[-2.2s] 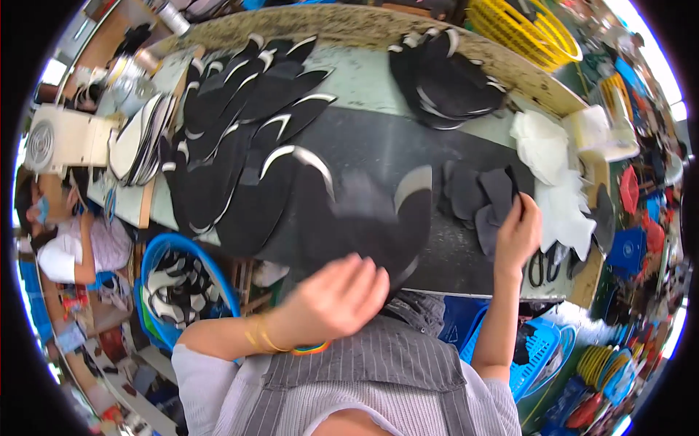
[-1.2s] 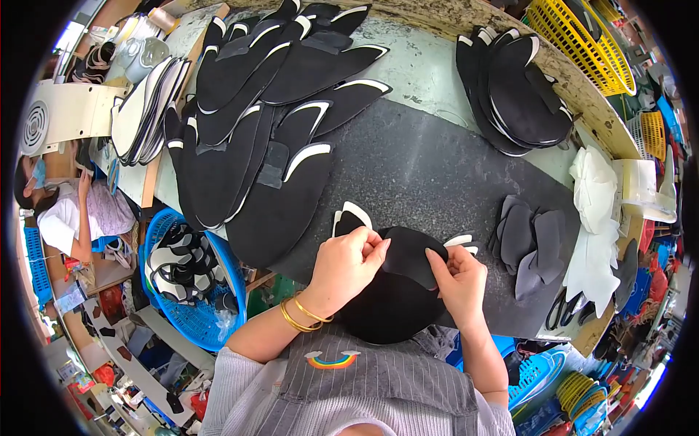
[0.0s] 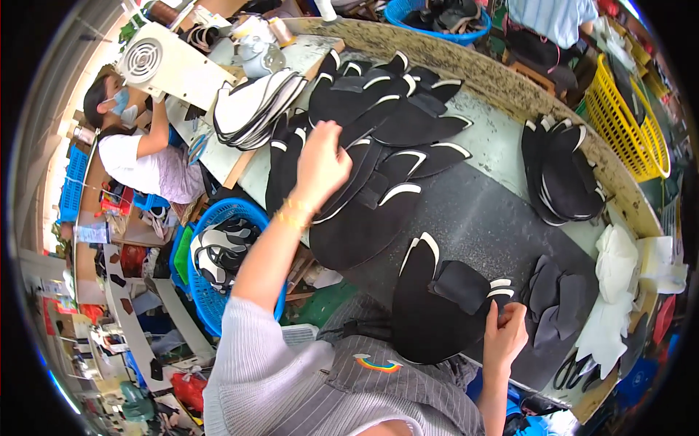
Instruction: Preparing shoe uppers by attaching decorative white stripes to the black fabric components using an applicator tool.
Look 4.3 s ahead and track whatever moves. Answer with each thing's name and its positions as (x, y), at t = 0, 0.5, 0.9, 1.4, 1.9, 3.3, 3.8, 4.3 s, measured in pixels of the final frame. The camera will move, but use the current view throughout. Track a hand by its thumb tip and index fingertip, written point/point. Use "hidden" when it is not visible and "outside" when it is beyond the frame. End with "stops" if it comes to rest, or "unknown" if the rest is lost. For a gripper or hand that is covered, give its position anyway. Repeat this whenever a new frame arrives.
black shoe upper with white stripes: (341, 106) (334, 89) (429, 321) (422, 337) (422, 337) (422, 337) (422, 337) hidden
black shoe upper with white stripes: hidden hidden (337, 130) (337, 130) (337, 130) (337, 130) (343, 110) (435, 322)
small black fabric patch: hidden (572, 292) (568, 287) (456, 306) (453, 295) (456, 292) (456, 292) hidden
small black fabric patch: hidden hidden hidden hidden hidden hidden (561, 317) (595, 281)
left hand: (341, 145)/(338, 126) (310, 84)/(305, 76) (409, 361)/(430, 349) (433, 299)/(430, 298) (430, 287)/(421, 287) (317, 179)/(297, 150) (309, 118)/(305, 112) (411, 356)/(428, 343)
right hand: (495, 305)/(506, 312) (559, 316)/(565, 316) (564, 303)/(569, 299) (471, 317)/(467, 322) (460, 313)/(461, 327) (494, 318)/(497, 333) (571, 327)/(576, 326) (587, 292)/(591, 291)

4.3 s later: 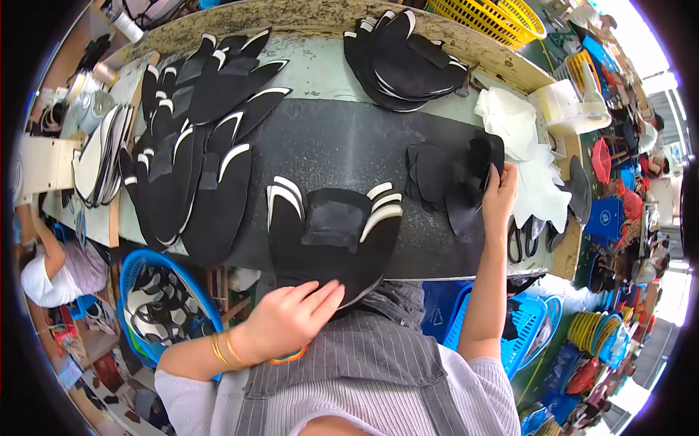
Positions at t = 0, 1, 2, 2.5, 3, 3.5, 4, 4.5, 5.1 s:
black shoe upper with white stripes: (218, 97) (218, 97) (218, 97) (218, 97) (218, 97) (218, 97) (218, 97) (218, 97) (233, 95)
small black fabric patch: (478, 161) (424, 179) (357, 270) (351, 234) (349, 239) (346, 242) (349, 244) (350, 220) (350, 220)
small black fabric patch: (495, 153) (439, 158) (438, 132) (438, 132) (438, 132) (438, 132) (438, 132) (438, 132) (455, 126)
left hand: (328, 313)/(335, 292) (417, 205)/(416, 176) (353, 304)/(337, 266) (326, 228)/(316, 234) (325, 235)/(315, 241) (325, 236)/(315, 240) (351, 282)/(341, 228) (343, 248)/(338, 215) (221, 123)/(217, 102)
right hand: (492, 166)/(496, 164) (437, 171)/(438, 170) (364, 275)/(358, 273) (364, 237)/(375, 249) (364, 243)/(377, 254) (362, 242)/(374, 254) (357, 246)/(371, 254) (433, 170)/(440, 171) (466, 136)/(470, 124)

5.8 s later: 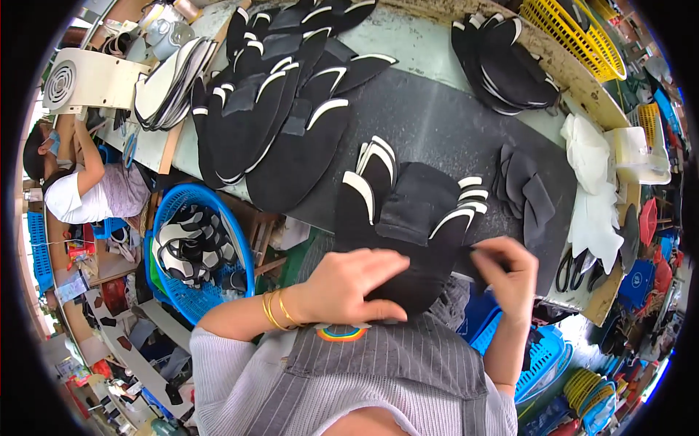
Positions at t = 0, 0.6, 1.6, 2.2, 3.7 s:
black shoe upper with white stripes: (400, 259) (395, 285) (395, 285) (408, 287) (506, 82)
small black fabric patch: (478, 262) (412, 228) (418, 229) (423, 222) hidden
left hand: (403, 315)/(404, 263) (388, 217)/(378, 223) (405, 270)/(410, 223) (411, 272)/(426, 233) (254, 170)/(234, 151)
right hand: (475, 256)/(476, 248) (426, 230)/(433, 237) (422, 233)/(432, 238) (466, 264)/(487, 245) (548, 205)/(553, 194)

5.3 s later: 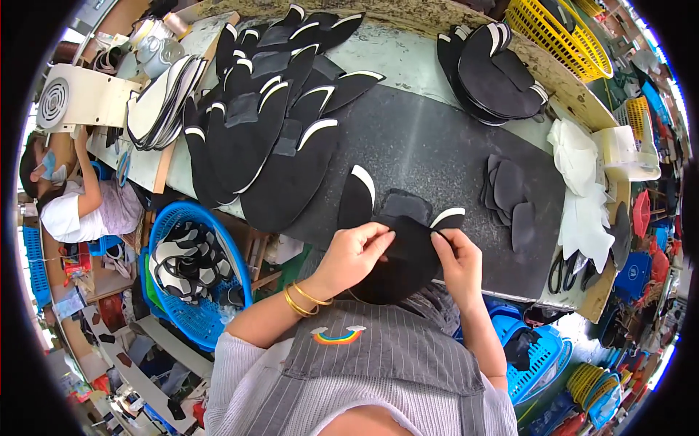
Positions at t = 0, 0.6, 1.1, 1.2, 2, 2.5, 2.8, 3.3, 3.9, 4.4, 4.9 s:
black shoe upper with white stripes: (238, 155) (238, 155) (238, 155) (238, 155) (238, 155) (238, 155) (226, 132) (388, 259) (396, 269) stops
small black fabric patch: (413, 242) (406, 216) (407, 218) (412, 217) (413, 224) (406, 212) (406, 212) hidden hidden hidden hidden
small black fabric patch: (522, 226) (522, 226) (522, 226) (522, 226) (522, 226) (510, 226) (519, 223) (536, 237) (416, 228) stops
left hand: (396, 240)/(390, 244) (385, 216)/(373, 225) (380, 222)/(370, 212) (396, 246)/(404, 216) (406, 262)/(406, 208) (255, 166)/(230, 145) (196, 156)/(191, 147) (395, 320)/(405, 285) (401, 220)/(404, 205) (399, 222)/(386, 201) (393, 223)/(404, 201)
right hand: (432, 236)/(432, 237) (420, 215)/(432, 224) (419, 217)/(429, 225) (419, 217)/(430, 224) (423, 224)/(431, 238) (509, 241)/(524, 226) (513, 239)/(522, 229) (537, 255)/(552, 239) (430, 236)/(433, 247) (429, 239)/(436, 251) (424, 240)/(434, 253)

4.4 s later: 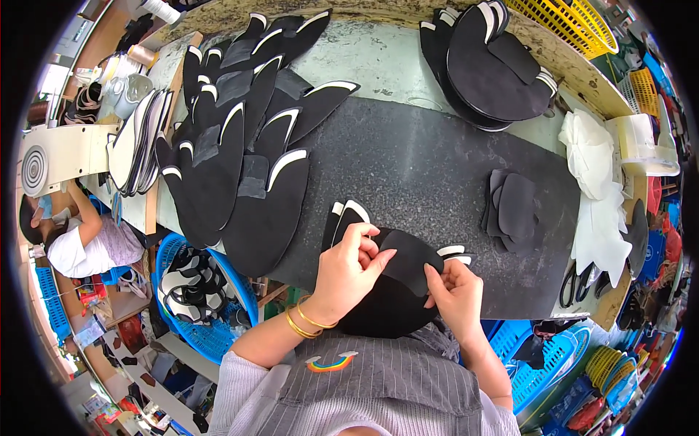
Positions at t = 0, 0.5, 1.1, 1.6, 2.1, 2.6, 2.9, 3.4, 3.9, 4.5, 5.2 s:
black shoe upper with white stripes: (210, 191) (210, 191) (210, 191) (210, 181) (131, 163) (165, 195) (370, 320) (368, 348) stops
small black fabric patch: (517, 206) (517, 206) (517, 206) (538, 209) (542, 251) (532, 262) (499, 278) (398, 282) (398, 285) (398, 283) (402, 235)
left hand: (391, 255)/(374, 234) (383, 258)/(391, 238) (406, 308)/(414, 256) (241, 196)/(212, 181) (124, 201)/(118, 188) (121, 251)/(113, 225) (380, 365)/(380, 336) (377, 276)/(365, 280) (379, 276)/(363, 281) (392, 328)/(403, 278) (347, 303)/(373, 290)
right hand: (425, 269)/(434, 281) (420, 271)/(431, 284) (420, 266)/(434, 276) (546, 225)/(550, 219) (548, 266)/(555, 257) (543, 272)/(550, 256) (520, 278)/(522, 266) (418, 280)/(421, 286) (416, 281)/(421, 288) (414, 286)/(427, 295) (438, 290)/(442, 301)

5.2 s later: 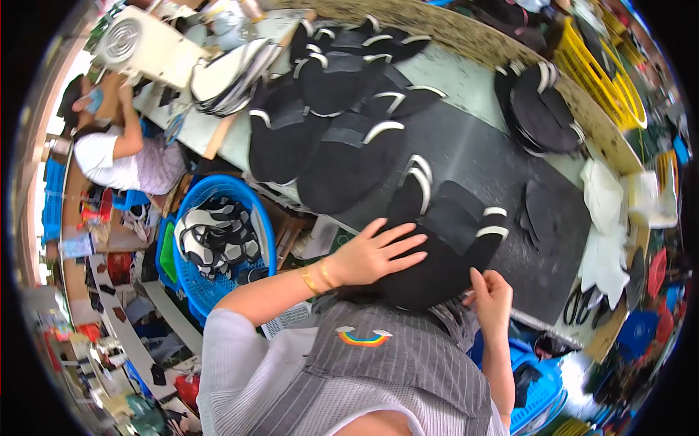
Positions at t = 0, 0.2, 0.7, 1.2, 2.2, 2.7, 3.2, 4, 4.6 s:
black shoe upper with white stripes: (336, 89) (336, 89) (337, 63) (366, 43) (430, 287) (430, 287) (430, 287) (430, 287) (439, 279)
small black fabric patch: (540, 209) (540, 209) (540, 209) (562, 226) (464, 222) (458, 225) (459, 224) (461, 219) (463, 215)
left hand: (393, 263)/(422, 254) (397, 248)/(422, 226) (319, 80)/(319, 71) (283, 52)/(290, 39) (456, 249)/(457, 233) (435, 220)/(428, 222) (436, 223)/(425, 225) (439, 255)/(456, 226) (447, 255)/(455, 227)
right hand: (473, 270)/(473, 283) (483, 262)/(483, 273) (534, 229)/(547, 218) (565, 241)/(571, 235) (466, 249)/(477, 239) (469, 243)/(474, 259) (469, 241)/(472, 257) (462, 245)/(472, 257) (490, 262)/(503, 249)

